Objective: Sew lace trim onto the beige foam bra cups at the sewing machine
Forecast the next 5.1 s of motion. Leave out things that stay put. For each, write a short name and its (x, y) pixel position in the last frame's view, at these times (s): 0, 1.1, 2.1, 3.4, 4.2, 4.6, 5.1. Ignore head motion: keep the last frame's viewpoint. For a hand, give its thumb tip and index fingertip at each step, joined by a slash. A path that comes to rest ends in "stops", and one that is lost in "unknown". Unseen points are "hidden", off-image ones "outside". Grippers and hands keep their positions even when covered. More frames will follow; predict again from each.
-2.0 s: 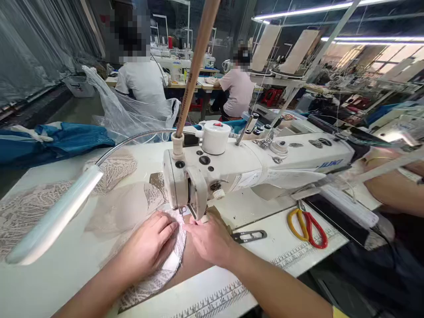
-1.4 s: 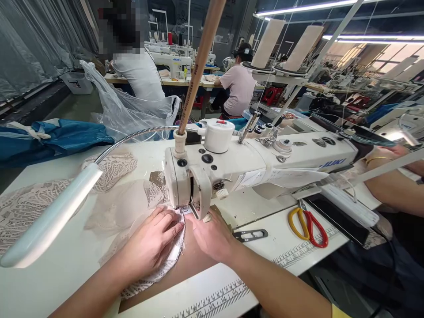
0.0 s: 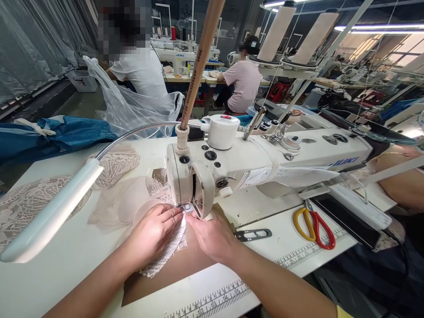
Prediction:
beige foam bra cup with lace: (158, 238) (155, 218) (154, 215) (155, 215) (153, 209) (151, 205) (150, 200)
left hand: (175, 225)/(186, 220) (175, 237)/(184, 227) (173, 234)/(185, 221) (167, 242)/(187, 241) (173, 229)/(184, 221) (174, 226)/(184, 220) (172, 219)/(179, 221)
right hand: (197, 224)/(189, 224) (197, 229)/(184, 229) (198, 223)/(185, 216) (198, 236)/(184, 238) (198, 240)/(193, 245) (198, 232)/(189, 231) (195, 223)/(185, 218)

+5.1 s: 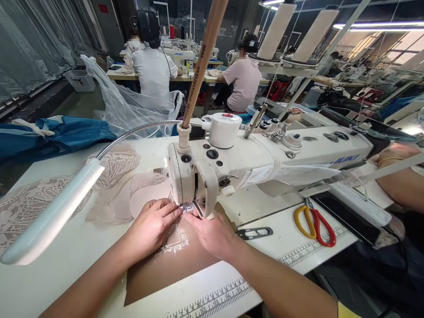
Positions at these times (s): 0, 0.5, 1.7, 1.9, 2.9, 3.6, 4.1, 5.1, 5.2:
beige foam bra cup with lace: (151, 200) (144, 202) (131, 221) (130, 221) (118, 218) (175, 290) (172, 301) outside outside
small black thread snips: (255, 232) (255, 232) (255, 232) (255, 232) (255, 232) (246, 234) (235, 234) (190, 246) (188, 255)
left hand: (173, 219)/(180, 220) (169, 221)/(175, 213) (181, 231)/(186, 220) (180, 228)/(185, 218) (167, 211)/(172, 203) (171, 248)/(171, 212) (182, 256)/(179, 255) (182, 265)/(185, 269) (181, 268)/(183, 272)
right hand: (197, 222)/(186, 217) (198, 219)/(187, 216) (202, 234)/(193, 233) (201, 235)/(192, 234) (199, 230)/(188, 222) (260, 239)/(240, 227) (238, 240)/(223, 226) (183, 259)/(180, 240) (179, 270)/(176, 243)

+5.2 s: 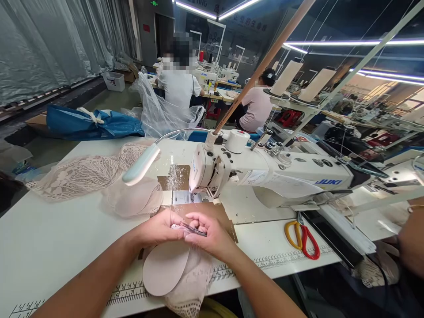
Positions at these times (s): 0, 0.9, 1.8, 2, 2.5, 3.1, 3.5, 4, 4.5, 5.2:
beige foam bra cup with lace: (177, 268) (184, 268) (186, 266) (187, 266) (188, 269) (189, 270) (188, 271) (187, 270) (188, 268) (186, 267)
small black thread snips: (194, 230) (206, 232) (206, 229) (207, 227) (198, 225) (204, 223) (200, 230) stops
left hand: (190, 233)/(189, 241) (179, 236)/(182, 223) (177, 233)/(176, 228) (180, 228)/(183, 222) (176, 250)/(180, 242) (192, 231)/(187, 239) (191, 233)/(189, 240) (190, 228)/(187, 236) (187, 239)/(190, 213) (194, 230)/(186, 239)
right hand: (187, 238)/(185, 220) (201, 240)/(201, 238) (200, 236)/(198, 235) (196, 238)/(196, 230) (189, 230)/(188, 232) (202, 225)/(194, 220) (193, 235)/(187, 228) (194, 232)/(189, 218) (193, 238)/(188, 219) (197, 232)/(191, 225)

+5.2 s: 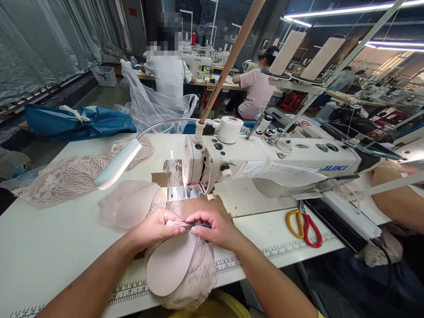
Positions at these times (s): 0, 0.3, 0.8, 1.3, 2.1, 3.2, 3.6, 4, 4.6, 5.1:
beige foam bra cup with lace: (180, 266) (179, 266) (178, 267) (178, 266) (179, 269) (184, 262) (214, 274) (207, 270) stops
beige foam bra cup with lace: (132, 203) (132, 203) (132, 203) (132, 203) (132, 203) (136, 213) (143, 240) (142, 256) (147, 267) (150, 266)
small black thread snips: (197, 224) (194, 226) (190, 224) (197, 223) (187, 224) (178, 256) (209, 226) (186, 217) (188, 215) (184, 221)
left hand: (187, 228)/(181, 237) (187, 229)/(174, 238) (188, 231)/(166, 234) (185, 227)/(180, 234) (182, 234)/(163, 235) (150, 201)/(149, 188) (158, 207)/(150, 215) (155, 225)/(162, 210) (174, 227)/(168, 234) (177, 228)/(165, 236)
right hand: (191, 229)/(186, 223) (186, 229)/(181, 224) (183, 228)/(180, 226) (191, 235)/(187, 219) (183, 227)/(179, 225) (185, 250)/(175, 251) (202, 232)/(197, 227) (175, 229)/(178, 230) (186, 213)/(178, 212) (179, 224)/(176, 223)

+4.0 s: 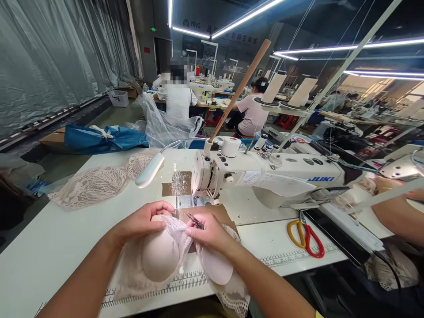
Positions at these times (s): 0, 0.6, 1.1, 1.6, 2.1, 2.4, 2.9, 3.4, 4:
beige foam bra cup with lace: (220, 265) (220, 265) (220, 265) (220, 265) (220, 265) (220, 265) (220, 265) (217, 267) (134, 229)
beige foam bra cup with lace: (158, 254) (161, 262) (165, 262) (158, 256) (165, 259) (166, 259) (166, 263) (156, 268) (72, 199)
small black thread snips: (195, 221) (197, 219) (193, 225) (196, 234) (194, 223) (192, 224) (192, 220) (226, 236) (167, 213)
left hand: (170, 225)/(175, 214) (186, 229)/(180, 236) (188, 229)/(177, 238) (167, 230)/(162, 233) (182, 228)/(177, 231) (183, 228)/(177, 235) (185, 229)/(175, 238) (169, 244)/(168, 241) (88, 201)/(85, 204)
right hand: (186, 231)/(188, 233) (196, 216)/(187, 217) (189, 227)/(186, 227) (189, 237)/(192, 245) (185, 226)/(183, 223) (188, 229)/(184, 224) (190, 221)/(188, 221) (223, 241)/(226, 243) (163, 217)/(151, 217)

